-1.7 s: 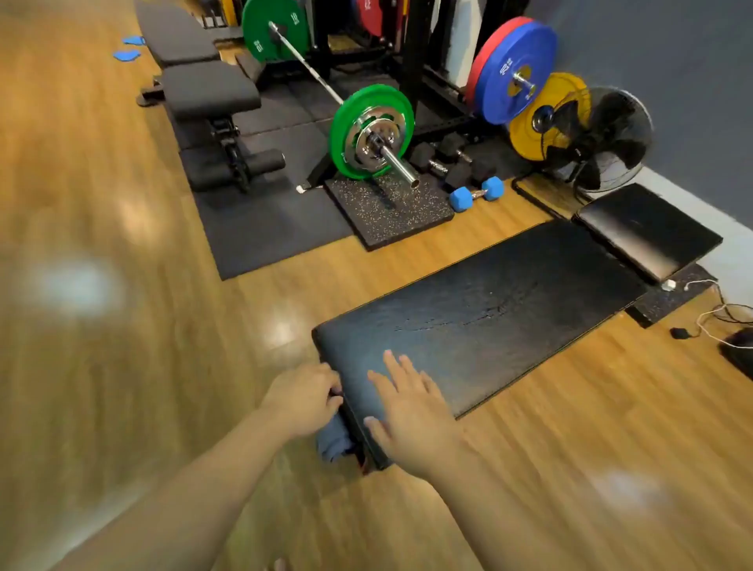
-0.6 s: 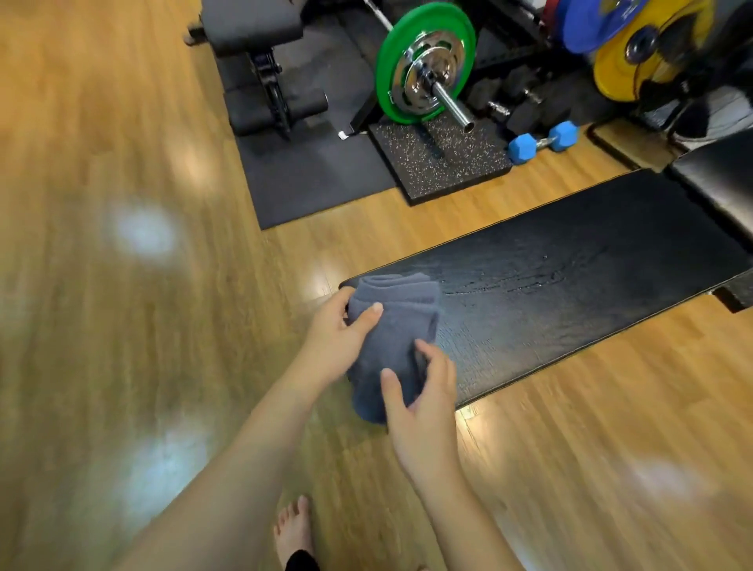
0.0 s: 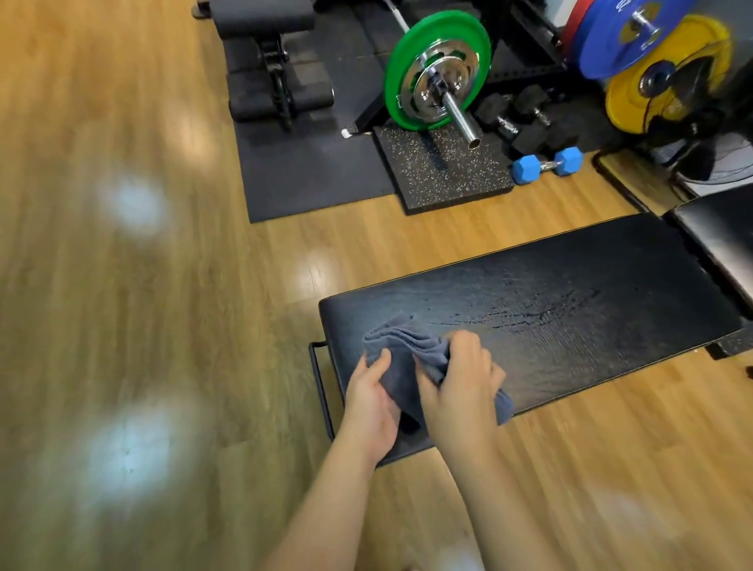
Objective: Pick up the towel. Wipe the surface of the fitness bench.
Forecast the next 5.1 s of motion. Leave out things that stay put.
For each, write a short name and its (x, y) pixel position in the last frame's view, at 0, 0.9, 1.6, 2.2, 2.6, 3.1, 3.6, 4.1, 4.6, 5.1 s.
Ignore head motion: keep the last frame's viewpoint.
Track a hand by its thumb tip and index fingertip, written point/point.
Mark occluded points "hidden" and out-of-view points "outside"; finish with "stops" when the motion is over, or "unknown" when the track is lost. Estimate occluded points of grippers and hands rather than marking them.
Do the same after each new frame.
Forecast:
gray-blue folded towel: (421, 367) (399, 370) (388, 396) (420, 333) (435, 341) (476, 388) (481, 281) (504, 319) (521, 370) (542, 290)
left hand: (396, 353)/(398, 341) (357, 367)/(331, 370) (327, 372)/(346, 372) (378, 373)/(348, 371) (381, 373)/(348, 371) (427, 355)/(413, 334) (442, 360)/(418, 340) (440, 362)/(418, 342) (442, 363)/(420, 342) (500, 321)/(478, 305)
right hand: (422, 358)/(442, 359) (383, 410)/(381, 358) (390, 456)/(370, 404) (407, 360)/(401, 319) (436, 369)/(423, 330) (469, 429)/(451, 384) (471, 297)/(467, 265) (501, 344)/(490, 308) (523, 412)/(501, 366) (530, 312)/(519, 278)

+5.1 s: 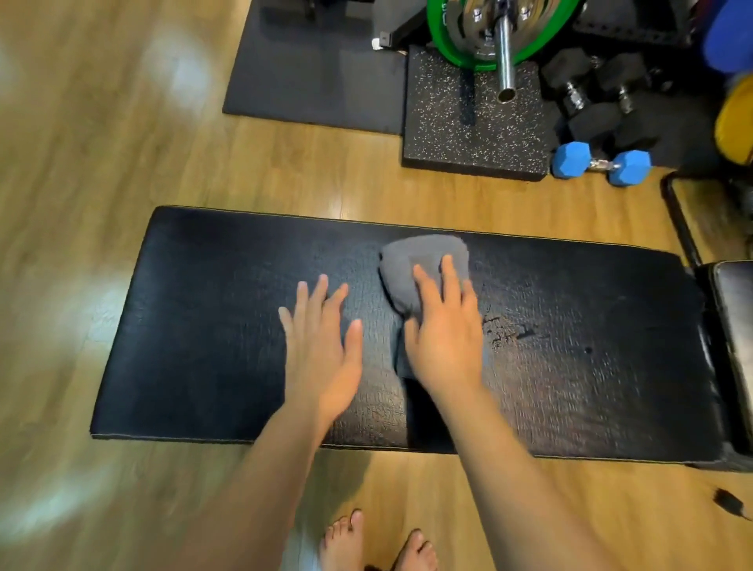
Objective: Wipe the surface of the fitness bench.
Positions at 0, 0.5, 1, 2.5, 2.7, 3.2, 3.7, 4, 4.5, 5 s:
gray-blue folded towel: (429, 297) (476, 276) (467, 394) (577, 386) (639, 279) (632, 399) (698, 373) (709, 365) (745, 403) outside
left hand: (351, 317)/(341, 285) (397, 321)/(371, 282) (409, 327)/(398, 290) (500, 361)/(462, 322) (500, 363)/(462, 323) (502, 361)/(465, 322) (679, 354)/(654, 321) (718, 348)/(674, 311) (706, 343)/(664, 311) (689, 350)/(665, 311)
right hand: (414, 322)/(421, 270) (464, 290)/(474, 248) (441, 431)/(446, 369) (566, 419)/(566, 360) (627, 289)/(637, 248) (620, 441)/(621, 381) (672, 408)/(685, 355) (699, 389)/(710, 341) (741, 421)/(736, 373) outside

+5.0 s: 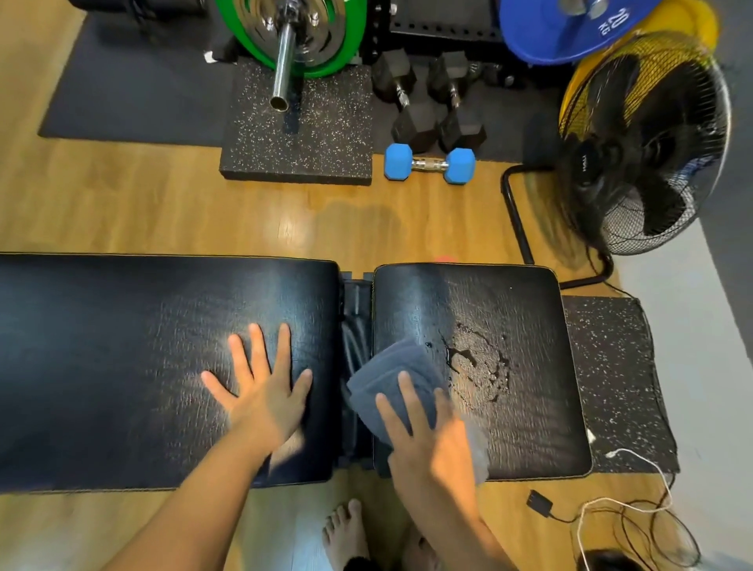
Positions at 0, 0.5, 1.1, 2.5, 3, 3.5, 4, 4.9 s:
gray-blue folded towel: (409, 406) (436, 315) (513, 297) (573, 360) (511, 427) (475, 433) (530, 303) (412, 314)
left hand: (303, 364)/(281, 324) (303, 366)/(281, 326) (427, 362)/(398, 334) (439, 355)/(399, 325) (437, 345)/(407, 329) (425, 342)/(406, 321) (442, 336)/(402, 325) (350, 322)/(373, 325)
right hand: (403, 454)/(386, 399) (426, 337)/(420, 290) (507, 313)/(509, 270) (560, 374)/(573, 333) (498, 467)/(501, 411) (433, 478)/(451, 413) (509, 309)/(526, 271) (385, 327)/(392, 299)

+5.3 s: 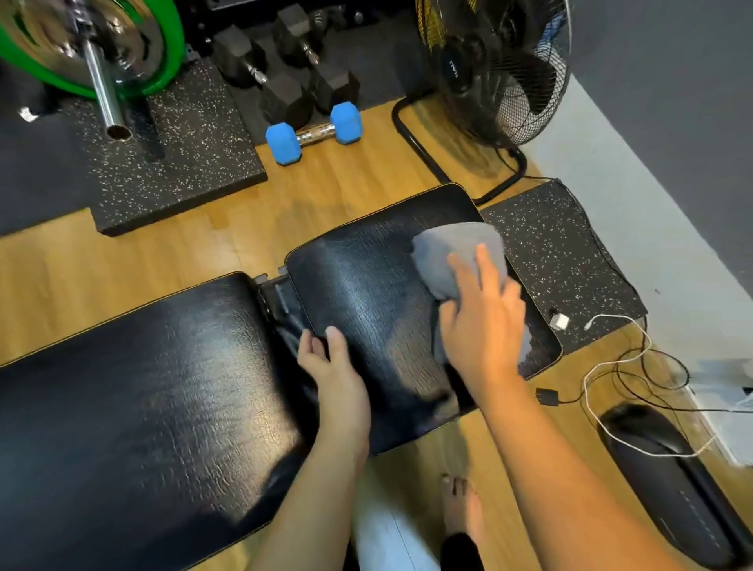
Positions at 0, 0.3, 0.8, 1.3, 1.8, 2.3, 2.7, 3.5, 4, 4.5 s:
gray-blue folded towel: (468, 288) (394, 369) (517, 332) (410, 420) (462, 354) (262, 382) (181, 359) (175, 339) (44, 455) (180, 411)
left hand: (325, 328)/(310, 327) (322, 329)/(314, 331) (338, 355)/(325, 353) (319, 374)/(328, 375) (318, 368)/(327, 368) (117, 395)/(147, 391) outside/(23, 419) (29, 474)/outside (24, 478)/outside (23, 478)/outside
right hand: (451, 308)/(450, 261) (374, 397)/(363, 358) (494, 353)/(497, 307) (403, 456)/(378, 421) (442, 374)/(449, 326) (250, 397)/(255, 347) (157, 372)/(165, 320) (168, 362)/(156, 309) (39, 505)/outside (156, 430)/(168, 377)

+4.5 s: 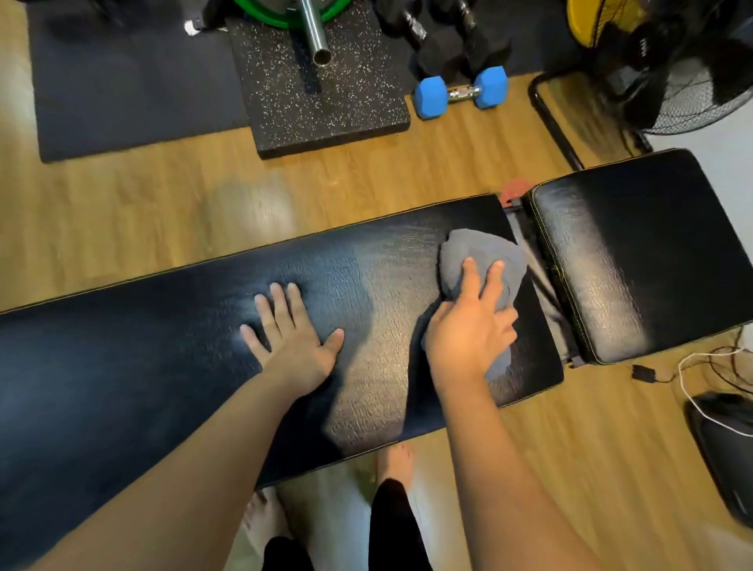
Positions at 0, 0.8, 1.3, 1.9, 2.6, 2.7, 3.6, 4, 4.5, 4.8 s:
gray-blue folded towel: (478, 294) (505, 315) (448, 355) (380, 394) (341, 376) (240, 398) (190, 349) (141, 356) (97, 331) outside
left hand: (338, 327)/(289, 286) (303, 336)/(288, 292) (301, 336)/(291, 292) (301, 337)/(294, 293) (131, 375)/(136, 338) (119, 372)/(122, 335) (65, 409)/(28, 364) outside outside outside
right hand: (449, 308)/(468, 265) (483, 320)/(508, 285) (441, 398)/(436, 347) (351, 438)/(342, 384) (304, 390)/(326, 341) (203, 430)/(216, 372) (175, 360)/(174, 314) (152, 381)/(129, 340) (81, 349)/(73, 305) outside

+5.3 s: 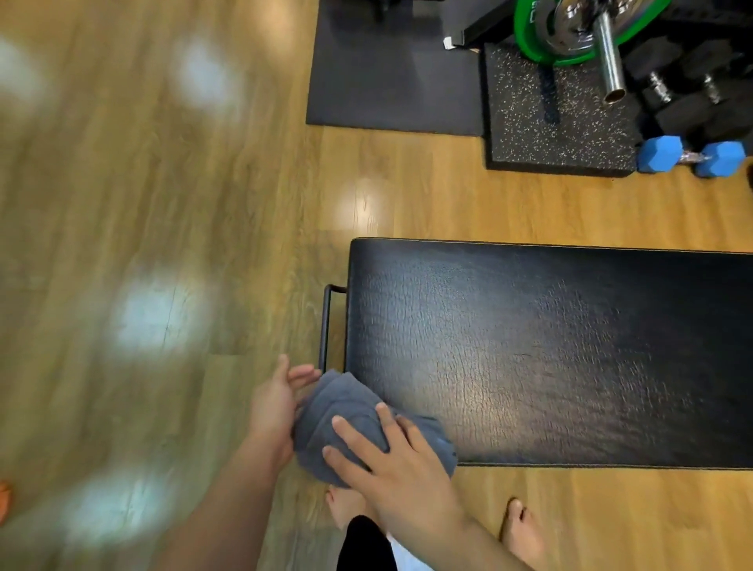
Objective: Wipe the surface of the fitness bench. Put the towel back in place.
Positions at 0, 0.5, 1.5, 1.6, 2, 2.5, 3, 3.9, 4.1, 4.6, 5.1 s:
gray-blue folded towel: (365, 431) (384, 285) (682, 387) (678, 389) (512, 372) outside outside (372, 352) (325, 357) (297, 300) (270, 273)
left hand: (286, 355)/(317, 368) (319, 341)/(311, 331) (466, 390)/(432, 351) (501, 401)/(469, 358) (493, 412)/(459, 372) (734, 445)/(687, 387) outside/(733, 367) (336, 335)/(332, 327) (289, 335)/(310, 345) (280, 281)/(277, 277) (284, 223)/(307, 259)
right hand: (355, 471)/(333, 451) (382, 305)/(372, 270) (665, 389)/(688, 360) (654, 385)/(679, 356) (498, 405)/(493, 362) (747, 390)/(750, 348) outside (355, 363)/(359, 322) (332, 350)/(339, 321) (340, 261)/(286, 261) (281, 232)/(338, 247)

